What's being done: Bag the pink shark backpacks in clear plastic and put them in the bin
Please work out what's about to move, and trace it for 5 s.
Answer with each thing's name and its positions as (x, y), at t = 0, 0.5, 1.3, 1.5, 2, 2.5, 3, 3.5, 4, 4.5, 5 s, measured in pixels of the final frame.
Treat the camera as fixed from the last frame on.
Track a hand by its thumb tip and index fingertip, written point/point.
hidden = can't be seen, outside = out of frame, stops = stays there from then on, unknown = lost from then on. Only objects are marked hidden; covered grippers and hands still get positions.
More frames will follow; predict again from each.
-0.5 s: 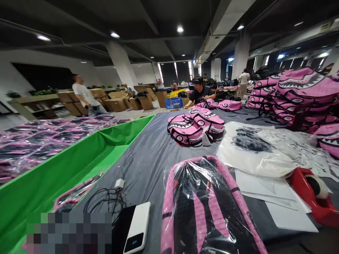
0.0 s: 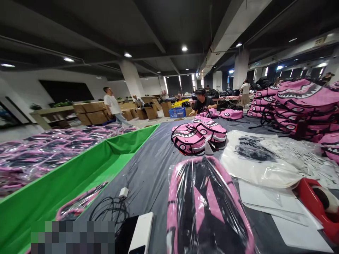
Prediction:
pink shark backpack: hidden (202, 194) (198, 185) (198, 185) (198, 185) (198, 185) (198, 185) (203, 184) (195, 184) (201, 184) (204, 181)
clear plastic bag: hidden (204, 204) (197, 203) (196, 204) (197, 204) (196, 205) (195, 202) (207, 198) (205, 187) (206, 194) (204, 202)

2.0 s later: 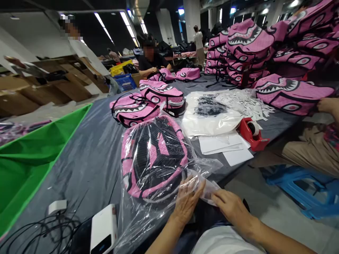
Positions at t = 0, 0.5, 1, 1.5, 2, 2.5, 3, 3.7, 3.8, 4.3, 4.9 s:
pink shark backpack: (155, 157) (155, 157) (155, 157) (158, 155) (156, 156) (158, 154) stops
clear plastic bag: (157, 174) (158, 174) (157, 172) (162, 166) (160, 157) (166, 161) (166, 169) (173, 167) (174, 167) (169, 173) (167, 175)
left hand: (195, 191)/(203, 182) (202, 198)/(208, 192) (205, 202)/(209, 195) (189, 177)/(193, 162) (193, 136)/(191, 132) (181, 177)/(191, 166) (192, 165)/(195, 155) outside outside (137, 230)/(140, 232) (128, 238)/(131, 235)
right hand: (219, 201)/(210, 199) (224, 195)/(216, 190) (226, 211)/(218, 210) (198, 145)/(197, 148) (208, 163)/(200, 161) (221, 177)/(222, 175) (217, 183)/(225, 188) (230, 182)/(233, 179) (232, 179)/(235, 176) (217, 161)/(224, 167) (215, 161)/(221, 164)

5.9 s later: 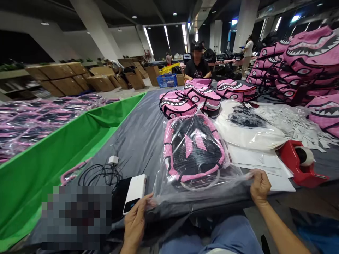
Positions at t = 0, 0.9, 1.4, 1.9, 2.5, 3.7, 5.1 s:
clear plastic bag: (195, 159) (195, 154) (194, 155) (193, 155) (194, 157) (193, 153) (194, 152)
left hand: (145, 198)/(152, 195) (194, 176)/(192, 179) (195, 172)/(192, 176) (194, 173)/(192, 177) (195, 173)/(192, 177) (194, 172)/(193, 176) (174, 176)/(175, 178)
right hand: (257, 168)/(249, 170) (246, 161)/(244, 161) (252, 162)/(252, 166) (326, 168)/(323, 178) (322, 166)/(323, 176) (212, 168)/(213, 167) (212, 168)/(216, 166)

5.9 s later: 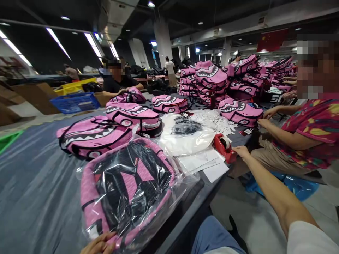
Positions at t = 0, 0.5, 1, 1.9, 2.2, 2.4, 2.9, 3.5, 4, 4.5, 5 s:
pink shark backpack: hidden hidden (129, 187) (138, 179) (138, 179) (138, 179) (137, 181) (139, 182) (157, 169) outside outside
clear plastic bag: hidden hidden (132, 192) (136, 187) (138, 188) (141, 185) (139, 188) (144, 190) (160, 172) outside outside
right hand: (231, 147)/(233, 151) (236, 151)/(238, 153) (207, 164)/(211, 171) (130, 228)/(131, 215) (131, 210)/(125, 209) (139, 252)/(117, 253) (156, 204)/(150, 207) (198, 173)/(197, 172) unknown

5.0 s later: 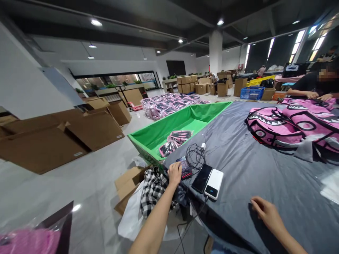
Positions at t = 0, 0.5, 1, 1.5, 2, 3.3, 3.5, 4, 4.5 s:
smartphone with lit screen: (184, 168) (184, 168) (184, 168) (184, 168) (184, 166) (273, 228) (273, 229) (277, 236) (278, 236)
left hand: (180, 166)/(182, 163) (185, 161)/(183, 157) (184, 161)/(182, 157) (183, 162)/(182, 159) (187, 168)/(172, 164) (251, 236)/(242, 211) (253, 239)/(245, 215) (258, 244)/(252, 220) (262, 248)/(257, 224)
right hand: (249, 202)/(248, 206) (252, 209)/(251, 210) (252, 209)/(251, 210) (252, 209)/(251, 210) (252, 208)/(251, 210) (308, 221)/(276, 210) (304, 219)/(276, 213) (309, 220)/(285, 223) (307, 221)/(287, 226)

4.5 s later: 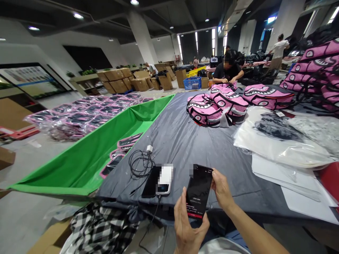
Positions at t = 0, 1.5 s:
left hand: (197, 206)/(183, 195) (207, 201)/(183, 190)
right hand: (212, 170)/(208, 180) (196, 196)/(196, 178)

